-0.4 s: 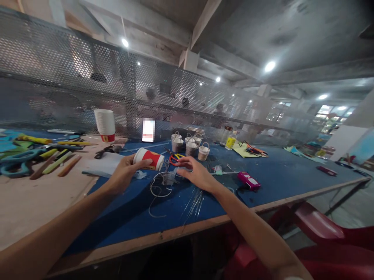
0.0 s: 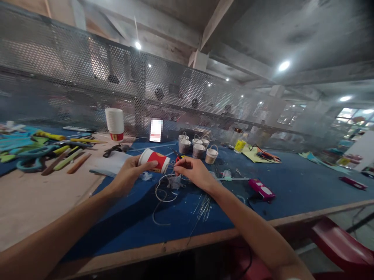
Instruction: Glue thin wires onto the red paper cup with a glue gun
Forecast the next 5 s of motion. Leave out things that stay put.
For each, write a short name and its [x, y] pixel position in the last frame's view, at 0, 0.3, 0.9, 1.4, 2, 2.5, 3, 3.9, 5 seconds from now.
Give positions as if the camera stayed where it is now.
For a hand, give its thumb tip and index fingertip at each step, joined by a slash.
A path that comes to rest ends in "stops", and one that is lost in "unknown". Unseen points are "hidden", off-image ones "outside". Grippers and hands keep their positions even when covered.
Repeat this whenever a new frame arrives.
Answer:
red and white paper cup: [155, 161] [158, 164] [160, 166] [160, 166] [160, 167] [160, 167] [160, 167] [159, 166] [161, 168]
left hand: [160, 163]/[161, 160] [163, 165]/[162, 165] [164, 168]/[163, 168] [164, 169]/[162, 169] [164, 169]/[163, 169] [163, 168]/[164, 167] [161, 167]/[163, 166] [161, 166]/[162, 165] [164, 167]/[166, 166]
right hand: [174, 168]/[175, 168] [176, 164]/[177, 165] [176, 163]/[177, 163] [176, 164]/[178, 165] [176, 164]/[177, 165] [176, 164]/[177, 165] [176, 164]/[177, 165] [181, 159]/[182, 161] [181, 160]/[181, 162]

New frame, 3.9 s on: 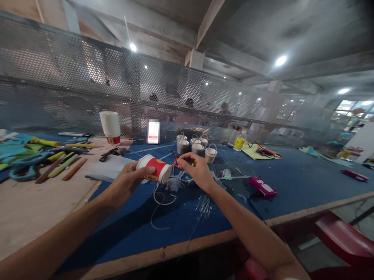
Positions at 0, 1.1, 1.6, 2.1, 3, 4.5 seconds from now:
right hand: [178, 160]/[179, 162] [178, 161]/[178, 163] [177, 163]/[177, 165] [175, 165]/[176, 166] stops

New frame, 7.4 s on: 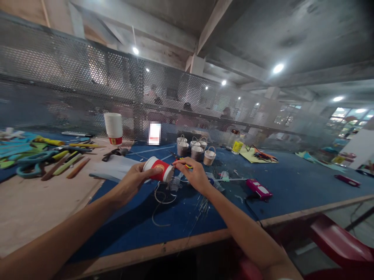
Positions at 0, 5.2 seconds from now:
red and white paper cup: [159, 170] [153, 163]
blue hot glue gun: [210, 181] [189, 167]
right hand: [178, 164]/[173, 165] [186, 176]/[185, 172]

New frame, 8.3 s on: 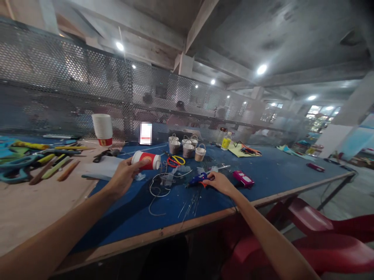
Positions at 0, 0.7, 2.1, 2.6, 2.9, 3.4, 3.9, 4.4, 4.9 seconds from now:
red and white paper cup: [146, 161] [147, 161] [153, 166] stops
left hand: [152, 162]/[148, 161] [152, 161]/[149, 163] [158, 168]/[157, 167] [158, 169]/[158, 167] [158, 170]/[158, 167] [158, 169]/[158, 167] [158, 167]/[156, 168] [157, 167]/[156, 167] [155, 165]/[156, 164]
right hand: [203, 181]/[207, 181] [159, 173]/[162, 166] [166, 162]/[168, 163] stops

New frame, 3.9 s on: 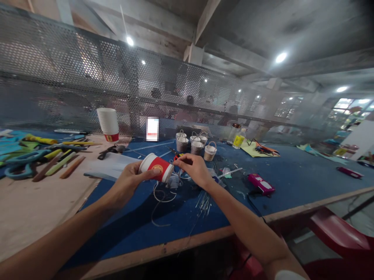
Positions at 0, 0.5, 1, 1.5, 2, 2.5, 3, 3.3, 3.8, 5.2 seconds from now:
left hand: [161, 170]/[160, 170] [161, 170]/[160, 168] [159, 167]/[159, 165] [158, 166]/[158, 167] [157, 165]/[157, 166] [156, 163]/[155, 163] [159, 170]/[159, 166] [158, 165]/[161, 165] [159, 167]/[159, 166] [160, 169]/[161, 169]
right hand: [174, 162]/[176, 164] [173, 162]/[176, 165] [174, 162]/[175, 166] [173, 163]/[175, 167] [171, 164]/[174, 169] [172, 162]/[172, 169] [171, 165]/[172, 165] [176, 166]/[173, 163] [172, 170]/[173, 167] [173, 165]/[174, 166]

